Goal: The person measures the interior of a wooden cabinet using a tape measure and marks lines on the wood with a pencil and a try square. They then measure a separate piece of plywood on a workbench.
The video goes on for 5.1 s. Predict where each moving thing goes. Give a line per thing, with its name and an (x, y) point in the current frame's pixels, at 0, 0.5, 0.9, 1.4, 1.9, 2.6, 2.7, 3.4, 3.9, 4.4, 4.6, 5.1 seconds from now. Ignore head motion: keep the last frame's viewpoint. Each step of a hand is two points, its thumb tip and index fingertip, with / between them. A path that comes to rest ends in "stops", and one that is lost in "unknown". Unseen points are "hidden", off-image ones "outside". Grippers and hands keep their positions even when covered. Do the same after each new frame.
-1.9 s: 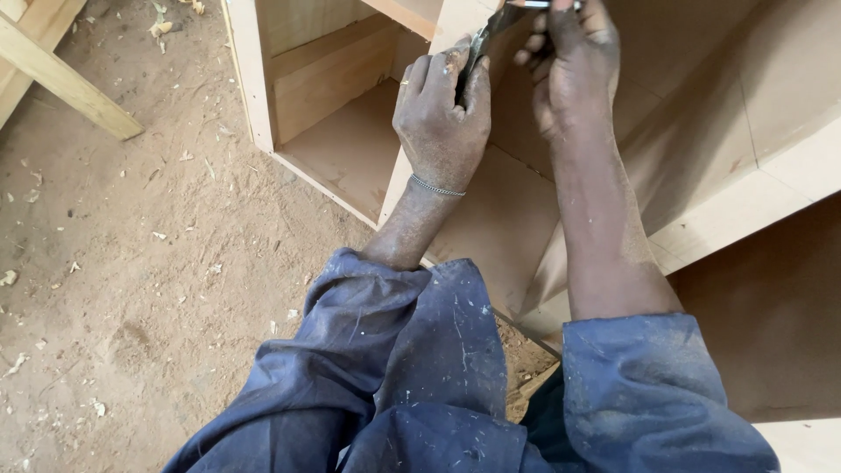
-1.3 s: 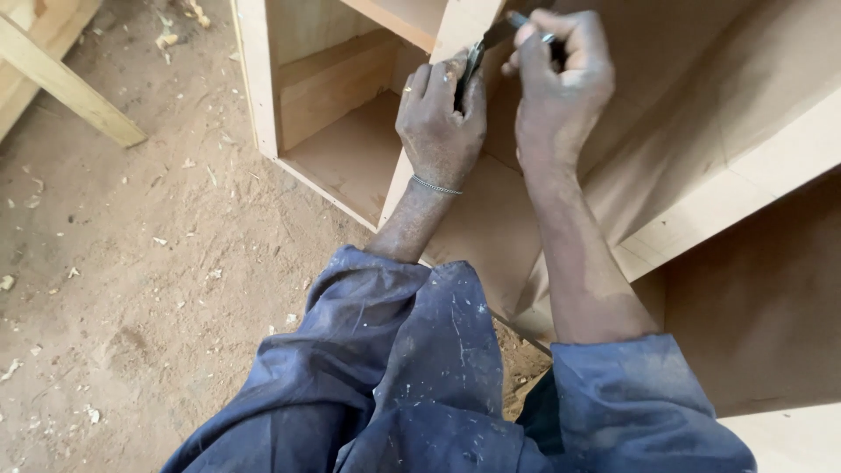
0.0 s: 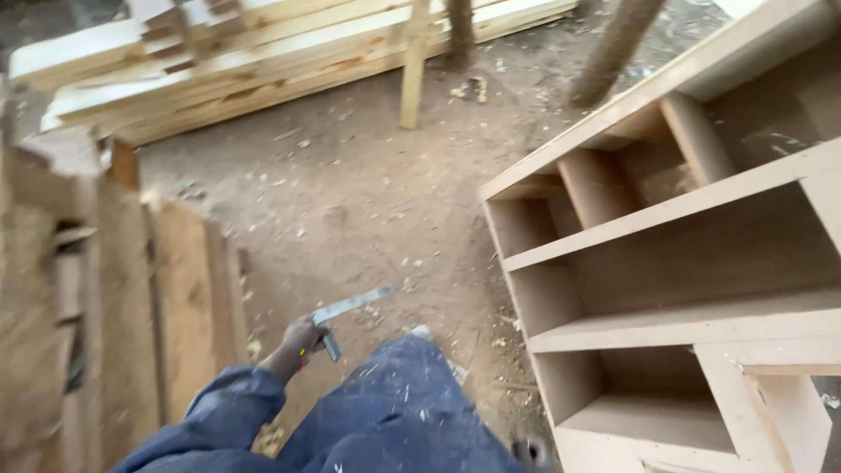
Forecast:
metal try square: (342, 309) (283, 342) (225, 271) (178, 194) outside outside outside outside stops
short pencil: (556, 332) (519, 346) (370, 279) (253, 210) (155, 120) (32, 80) (3, 88) outside hidden hidden hidden hidden
left hand: (329, 327)/(328, 326) (285, 404)/(269, 400) (239, 342)/(226, 337) (170, 270)/(164, 264) (31, 207)/(23, 218) outside outside outside outside outside outside outside
right hand: (515, 431)/(514, 441) (524, 348)/(521, 342) (372, 283)/(373, 282) (249, 208)/(258, 206) (148, 109)/(158, 118) (14, 62)/(27, 70) outside/(0, 81) outside outside outside outside outside

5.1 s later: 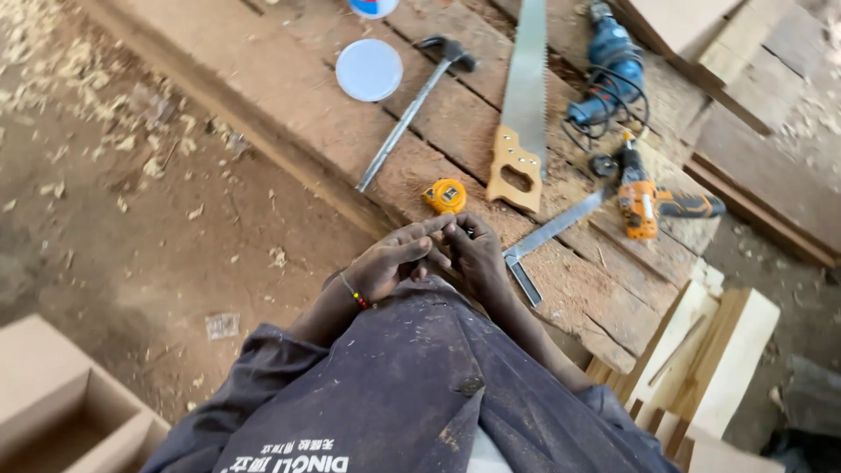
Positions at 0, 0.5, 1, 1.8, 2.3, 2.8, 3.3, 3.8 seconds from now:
rectangular plywood panel: (683, 18) (683, 18) (683, 18) outside outside (242, 116) (2, 166) outside
left hand: (430, 239)/(451, 215) (413, 201)/(447, 191) (382, 161)/(411, 149) (359, 182)/(374, 171) (323, 195)/(342, 179) (192, 176)/(242, 156) (35, 219)/(71, 193) outside/(30, 109)
right hand: (444, 223)/(443, 227) (444, 195)/(442, 197) (635, 63)/(623, 81) outside unknown

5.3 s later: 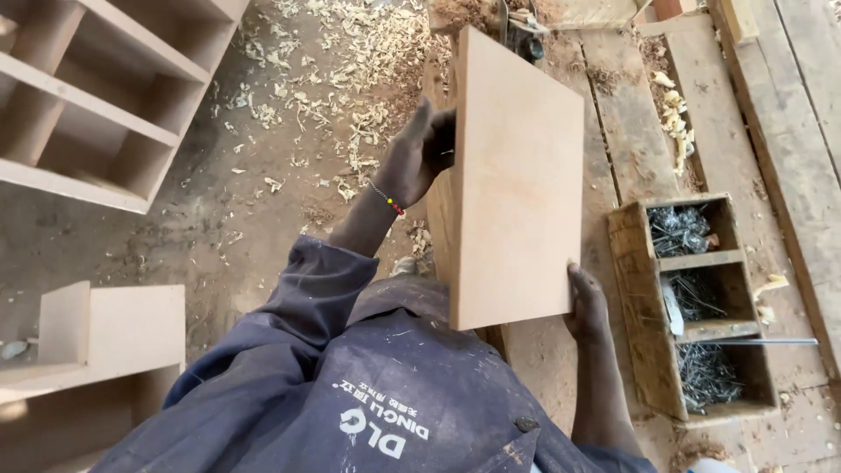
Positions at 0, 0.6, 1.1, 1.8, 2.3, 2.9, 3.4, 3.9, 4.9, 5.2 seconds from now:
rectangular plywood panel: (518, 181) (541, 238) (532, 260) (649, 286) (627, 268) (679, 322) (707, 379) (707, 379) hidden hidden
left hand: (422, 94)/(476, 107) (483, 221)/(513, 189) (480, 221)/(459, 200) (544, 245)/(537, 253) (559, 231)/(552, 236) (609, 290)/(596, 282) (621, 469)/(629, 447) outside outside outside
right hand: (569, 260)/(558, 260) (580, 326)/(553, 298) (595, 364)/(596, 359) (728, 421)/(703, 410) outside outside outside outside outside outside

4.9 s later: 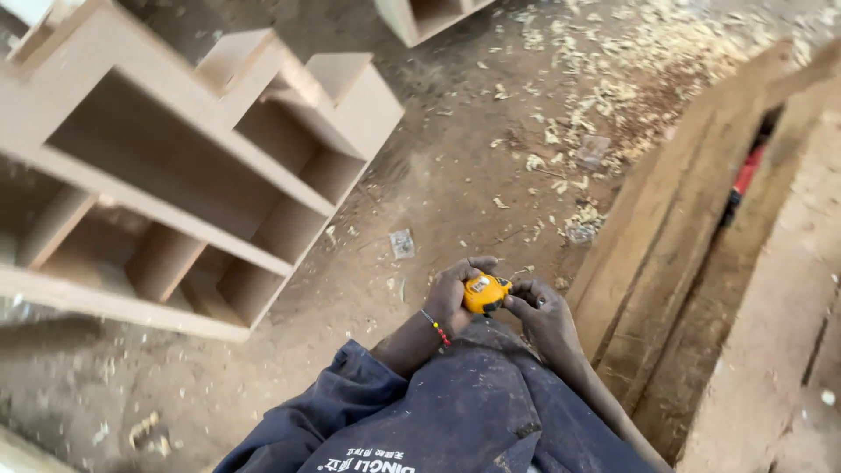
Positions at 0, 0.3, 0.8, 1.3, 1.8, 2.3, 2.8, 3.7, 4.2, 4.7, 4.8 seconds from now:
yellow tape measure: (484, 293) (419, 282) (409, 286) (317, 231) (385, 157) (397, 90) (311, 125) (276, 129) stops
left hand: (477, 274)/(492, 263) (418, 254)/(429, 245) (412, 254)/(413, 258) (318, 210)/(318, 215) (190, 232)/(179, 234) (220, 219)/(215, 216) (208, 186)/(205, 191) (208, 198)/(203, 199) (205, 198)/(202, 197) stops
right hand: (506, 296)/(509, 287) (437, 274)/(443, 264) (427, 180)/(431, 176) (320, 224)/(312, 217) (397, 171)/(410, 164) (407, 90)/(416, 104) (335, 119)/(349, 136) (277, 121)/(296, 133) stops

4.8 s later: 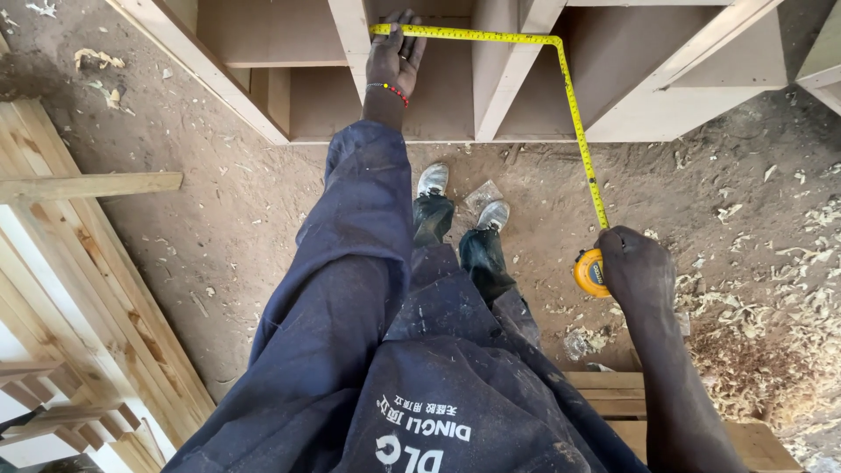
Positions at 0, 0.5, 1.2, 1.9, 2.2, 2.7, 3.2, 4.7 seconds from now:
yellow tape measure: (594, 272) (588, 279) (560, 436) outside outside outside outside outside
left hand: (397, 23)/(398, 11) (398, 25)/(396, 14) (613, 401)/(620, 392) outside outside outside outside outside
right hand: (610, 233)/(598, 249) (609, 249)/(601, 268) (608, 444)/(595, 426) outside outside outside outside outside

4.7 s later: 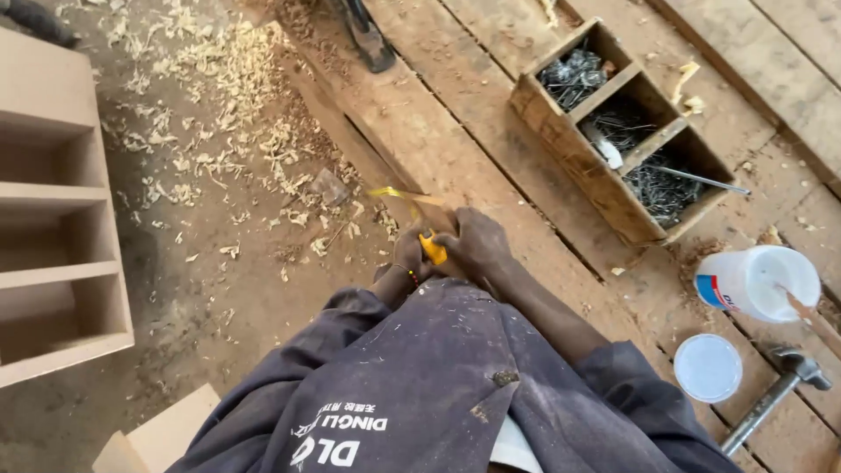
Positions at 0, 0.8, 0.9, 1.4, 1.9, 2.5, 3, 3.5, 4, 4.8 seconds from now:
yellow tape measure: (432, 248) (461, 220) (472, 220) (480, 204) (461, 197) (475, 201) (483, 205) (475, 201) stops
rectangular plywood panel: (453, 204) (628, 126) (640, 133) (669, 141) (663, 143) (647, 144) stops
left hand: (425, 217)/(428, 224) (480, 181)/(481, 196) (496, 185)/(489, 198) (516, 187)/(501, 194) (503, 184)/(492, 188) (513, 178)/(507, 186) (513, 178)/(510, 186) (508, 183)/(499, 189) stops
right hand: (435, 238)/(452, 222) (692, 211)/(671, 221) (681, 214)/(657, 227) (660, 240)/(640, 242) (671, 230)/(656, 238) (669, 223)/(656, 236) (608, 227)/(598, 215) (520, 200)/(522, 172) (532, 222)/(539, 189) (558, 181)/(550, 181)

